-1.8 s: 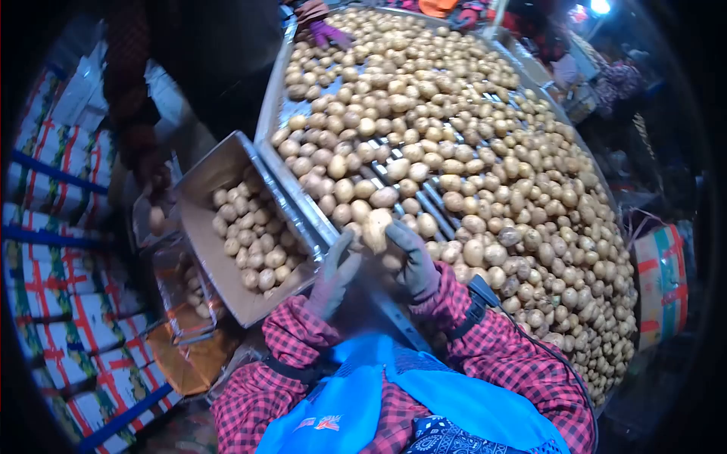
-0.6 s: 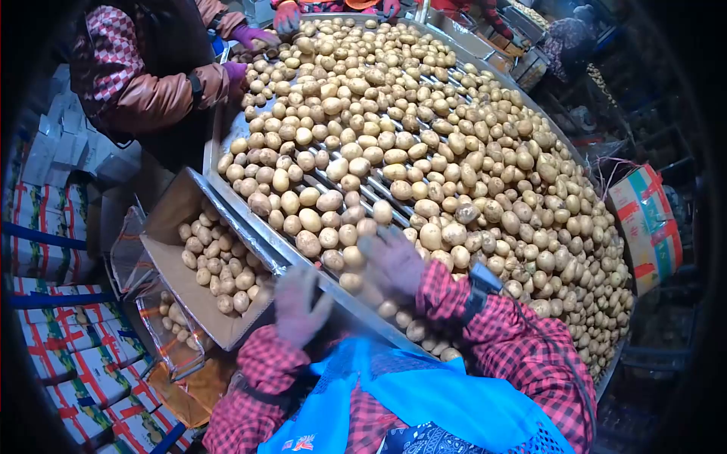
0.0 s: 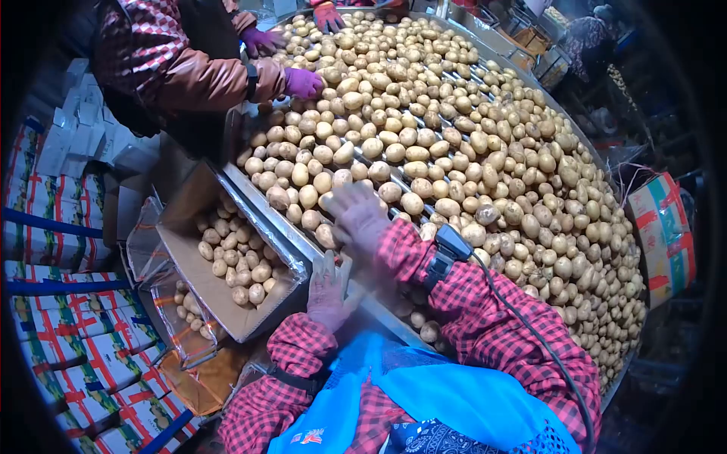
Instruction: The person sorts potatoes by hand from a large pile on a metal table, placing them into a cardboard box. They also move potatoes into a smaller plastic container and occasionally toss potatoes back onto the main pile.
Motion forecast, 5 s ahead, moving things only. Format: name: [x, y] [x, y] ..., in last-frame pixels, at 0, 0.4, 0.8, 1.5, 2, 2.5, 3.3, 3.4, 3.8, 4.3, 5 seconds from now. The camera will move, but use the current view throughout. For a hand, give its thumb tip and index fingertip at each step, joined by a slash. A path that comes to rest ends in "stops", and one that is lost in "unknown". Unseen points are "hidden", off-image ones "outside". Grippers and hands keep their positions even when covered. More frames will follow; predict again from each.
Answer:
oval tan potato: hidden hidden [315, 301] [317, 318] [272, 312] hidden hidden hidden hidden hidden hidden
oval tan potato: hidden hidden [335, 179] [330, 289] [274, 279] hidden hidden hidden hidden hidden hidden
small pale potato: hidden hidden hidden hidden hidden hidden hidden hidden [322, 289] [150, 418] hidden
left hand: [359, 294]/[345, 261] [282, 277]/[306, 264] [289, 283]/[316, 278] [316, 290]/[327, 267] [255, 288]/[264, 266] [264, 276]/[238, 257] [344, 267]/[330, 238] [343, 264]/[328, 236] [315, 282]/[321, 265] [138, 413]/[133, 407] [199, 363]/[196, 364]
right hand: [335, 227]/[327, 207] [325, 259]/[309, 234] [335, 197]/[329, 170] [352, 258]/[342, 249] [403, 248]/[387, 246] [426, 257]/[430, 230] [388, 210]/[385, 205] [388, 205]/[386, 200] [364, 275]/[356, 242] [421, 245]/[414, 225] [460, 230]/[468, 206]

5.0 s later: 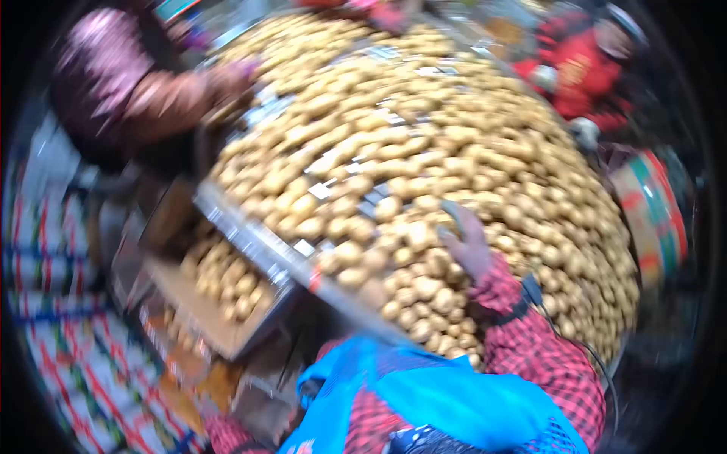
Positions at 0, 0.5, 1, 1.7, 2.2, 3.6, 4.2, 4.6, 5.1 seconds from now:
round tan potato: hidden hidden hidden hidden [366, 289] [347, 316] [355, 305] [355, 307] [340, 321]
left hand: [194, 384]/[191, 385] [330, 250]/[329, 234] [328, 251]/[327, 235] [328, 253]/[327, 236] [344, 263]/[370, 255] [333, 297]/[355, 290] [346, 285]/[368, 286] [348, 286]/[370, 288] [332, 299]/[345, 284]
right hand: [441, 230]/[448, 204] [457, 165]/[485, 140] [348, 148]/[363, 121] [452, 189]/[461, 169] [408, 209]/[407, 190] [372, 291]/[363, 263] [435, 267]/[439, 234] [450, 224]/[449, 194] [346, 295]/[337, 271]

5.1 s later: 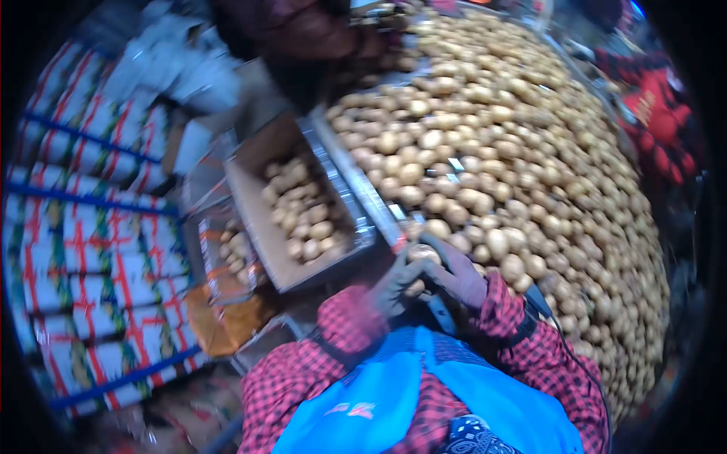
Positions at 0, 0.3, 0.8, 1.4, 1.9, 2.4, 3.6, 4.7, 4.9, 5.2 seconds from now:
round tan potato: [413, 286] [323, 282] [217, 330] [232, 302] [274, 273] [280, 286] hidden hidden hidden hidden
oval tan potato: [424, 257] [321, 253] [202, 316] [225, 275] hidden hidden hidden hidden hidden hidden
left hand: [416, 262]/[430, 254] [310, 260]/[328, 253] [202, 319]/[205, 310] [213, 288]/[223, 281] [253, 270]/[279, 257] [260, 281]/[279, 278] [400, 246]/[398, 214] [418, 230]/[410, 213] stops
right hand: [431, 262]/[429, 238] [426, 271]/[419, 251] [424, 274]/[417, 255] [420, 278]/[414, 259] [422, 281]/[416, 261] [424, 281]/[417, 262] [608, 227]/[610, 222] [511, 188]/[505, 171] [587, 190]/[596, 182] [574, 184]/[579, 191]

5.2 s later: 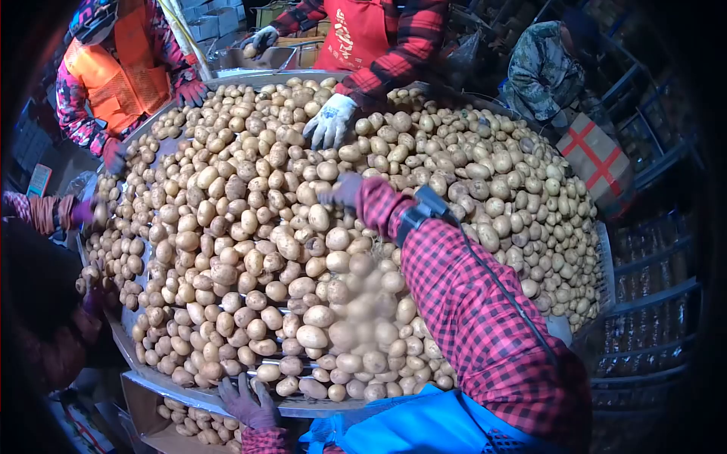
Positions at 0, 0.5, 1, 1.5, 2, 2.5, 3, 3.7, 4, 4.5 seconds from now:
round tan potato: hidden [265, 325] [262, 382] [260, 382] [286, 397] outside outside [291, 385] [271, 403] hidden
pale yellow potato: hidden hidden hidden [339, 185] [314, 347] outside hidden hidden hidden hidden
left hand: [259, 385]/[242, 378] [246, 386]/[222, 369] [262, 378]/[247, 365] [264, 376]/[246, 364] [287, 394]/[275, 372] outside outside [286, 389]/[285, 362] [259, 396]/[269, 382] [198, 434]/[179, 430]
right hand: [321, 200]/[336, 191] [264, 345]/[240, 311] [324, 197]/[322, 182] [342, 199]/[338, 187] [309, 366]/[293, 339] [288, 408]/[272, 389] [296, 422]/[276, 404] [312, 390]/[293, 372] [304, 396]/[286, 381] [324, 361]/[313, 333]

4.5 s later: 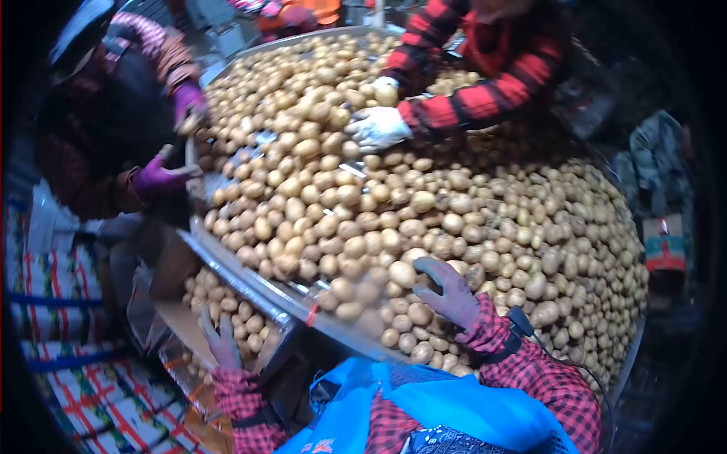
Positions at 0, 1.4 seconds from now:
left hand: [229, 316]/[209, 303] [316, 304]/[285, 278]
right hand: [415, 294]/[418, 266] [427, 188]/[430, 171]

